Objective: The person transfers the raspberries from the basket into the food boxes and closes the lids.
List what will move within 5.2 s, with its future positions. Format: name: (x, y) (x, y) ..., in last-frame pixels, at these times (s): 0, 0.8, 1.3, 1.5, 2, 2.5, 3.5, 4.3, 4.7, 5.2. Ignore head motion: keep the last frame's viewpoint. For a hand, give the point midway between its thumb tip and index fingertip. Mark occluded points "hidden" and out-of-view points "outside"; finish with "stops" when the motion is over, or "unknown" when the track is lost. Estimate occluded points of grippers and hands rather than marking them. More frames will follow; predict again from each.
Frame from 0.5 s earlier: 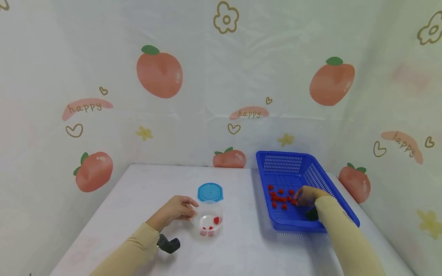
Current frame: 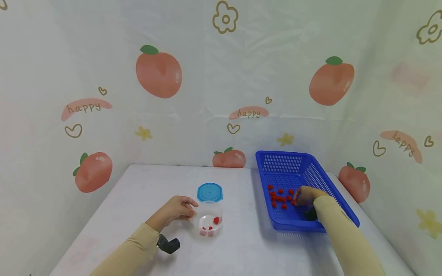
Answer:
red raspberry: (294, 202) (289, 177) (284, 171) (281, 168) (266, 169) (247, 181) (223, 210) (220, 212) (220, 213) (214, 224)
right hand: (296, 205) (288, 181) (283, 174) (279, 172) (263, 172) (245, 185) (220, 213) (217, 216) stops

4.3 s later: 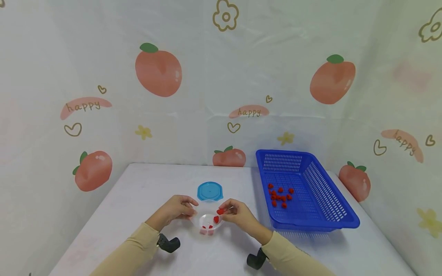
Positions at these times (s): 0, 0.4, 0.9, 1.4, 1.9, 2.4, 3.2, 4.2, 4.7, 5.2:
red raspberry: (220, 212) (220, 213) (214, 223) stops
right hand: (217, 215) (217, 215) (218, 215) (218, 215) (218, 214) (226, 206) (281, 159) (288, 191) (290, 198) (290, 201)

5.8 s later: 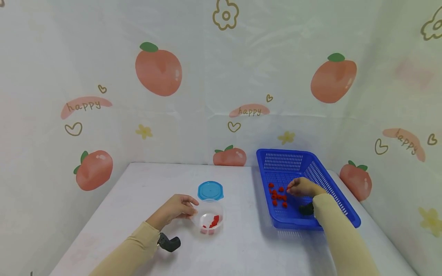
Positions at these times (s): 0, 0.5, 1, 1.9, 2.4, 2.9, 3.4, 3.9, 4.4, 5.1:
red raspberry: (289, 189) (286, 177) (277, 165) (240, 185) (226, 203) (221, 208) (221, 210) (215, 217) hidden hidden
right hand: (288, 193) (284, 181) (275, 168) (236, 188) (222, 206) (217, 212) stops

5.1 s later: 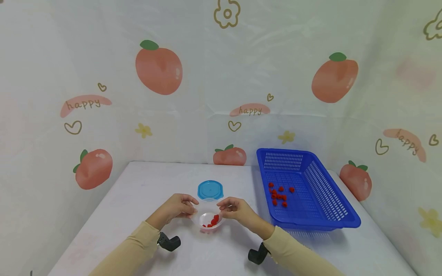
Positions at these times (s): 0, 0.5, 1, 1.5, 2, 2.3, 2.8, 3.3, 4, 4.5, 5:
red raspberry: (292, 189) (292, 189) (292, 189) (292, 189) (292, 189) (292, 189) (292, 189) (291, 189) (291, 173) (294, 163) (282, 159)
right hand: (217, 211) (218, 210) (234, 186) (270, 156) (292, 164) (292, 175) (292, 185) (291, 194) (288, 177) (290, 164) (277, 159)

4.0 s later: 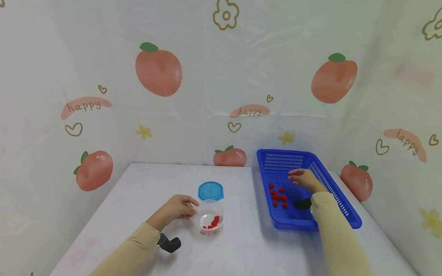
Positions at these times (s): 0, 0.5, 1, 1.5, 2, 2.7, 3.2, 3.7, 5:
red raspberry: (291, 174) (294, 163) (281, 160) (252, 176) (227, 206) (222, 210) (220, 211) (220, 212) (216, 218)
right hand: (288, 178) (291, 164) (277, 159) (249, 178) (223, 207) (217, 213) stops

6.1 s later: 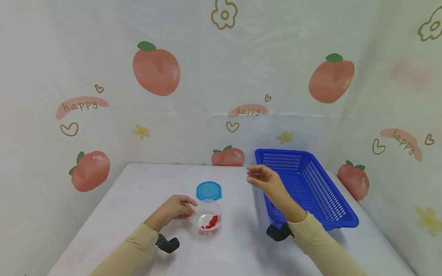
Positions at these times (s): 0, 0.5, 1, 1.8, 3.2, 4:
red raspberry: (280, 189) (280, 189) (280, 189) (280, 189) (286, 166) (275, 161)
right hand: (245, 176) (276, 153) (279, 167) (280, 187) (284, 168) (272, 162)

